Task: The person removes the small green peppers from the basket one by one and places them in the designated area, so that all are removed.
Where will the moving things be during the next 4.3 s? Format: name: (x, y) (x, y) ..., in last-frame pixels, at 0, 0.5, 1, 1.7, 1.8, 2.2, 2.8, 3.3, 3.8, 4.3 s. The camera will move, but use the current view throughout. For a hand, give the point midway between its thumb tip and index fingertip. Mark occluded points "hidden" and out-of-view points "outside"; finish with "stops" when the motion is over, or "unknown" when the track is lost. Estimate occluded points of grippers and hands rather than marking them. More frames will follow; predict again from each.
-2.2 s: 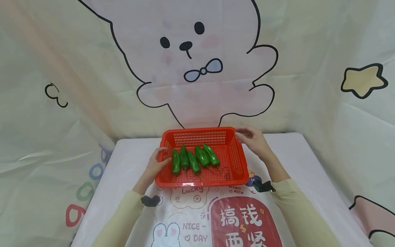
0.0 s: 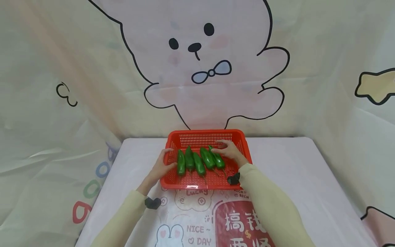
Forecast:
small green pepper: (218, 159) (218, 158) (216, 157) (212, 144) (211, 142) (219, 137) (231, 141) (242, 147) (255, 152) (264, 153)
right hand: (217, 147) (214, 152) (214, 153) (212, 139) (212, 137) (222, 131) (234, 135) (246, 143) (260, 147) (269, 148)

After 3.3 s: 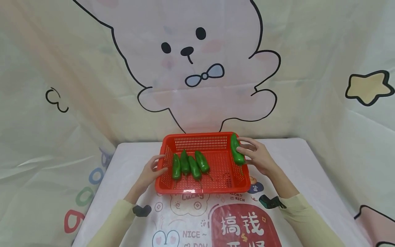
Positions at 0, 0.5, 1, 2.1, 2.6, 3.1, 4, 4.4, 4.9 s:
small green pepper: (237, 150) (250, 154) (258, 155) (255, 156) (254, 158) (254, 160) stops
right hand: (241, 145) (254, 149) (263, 150) (259, 152) (258, 154) (258, 157) (265, 150) (259, 149) (249, 143)

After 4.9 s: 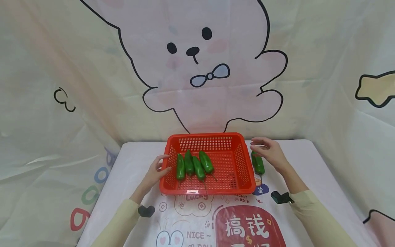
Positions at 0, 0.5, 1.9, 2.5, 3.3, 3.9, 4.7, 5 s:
small green pepper: (206, 163) (206, 163) (206, 163) (206, 163) (206, 163) (206, 162) (207, 157) (208, 152)
right hand: (255, 144) (241, 137) (208, 141) (205, 146) (206, 155) (205, 158) (207, 150) (209, 145)

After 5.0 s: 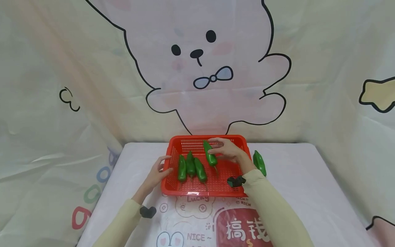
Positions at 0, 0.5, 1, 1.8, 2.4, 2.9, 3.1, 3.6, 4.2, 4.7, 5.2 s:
small green pepper: (210, 154) (213, 147) (223, 151) (246, 162) (260, 166) (273, 166) (274, 166) (273, 166) stops
right hand: (211, 147) (216, 139) (227, 144) (252, 155) (266, 160) (279, 162) (281, 162) (278, 161) (274, 161) (275, 162) (284, 160)

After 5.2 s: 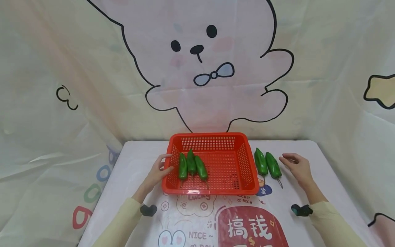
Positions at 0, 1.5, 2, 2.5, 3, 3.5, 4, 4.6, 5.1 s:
right hand: (286, 157) (252, 150) (233, 143) (217, 139) (209, 142) (206, 146) (206, 154) (200, 158) (199, 161)

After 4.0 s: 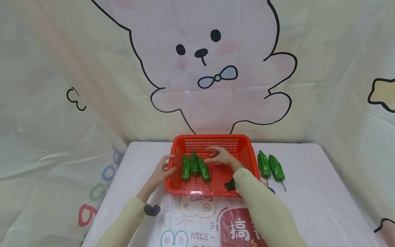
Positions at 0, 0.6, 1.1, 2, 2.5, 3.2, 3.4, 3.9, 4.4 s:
small green pepper: (204, 169) (204, 169) (204, 170) (204, 170) (205, 170) (205, 165) (204, 158) (208, 148) (214, 145)
right hand: (209, 156) (203, 160) (202, 162) (202, 163) (202, 163) (203, 158) (203, 152) (210, 139) (215, 137)

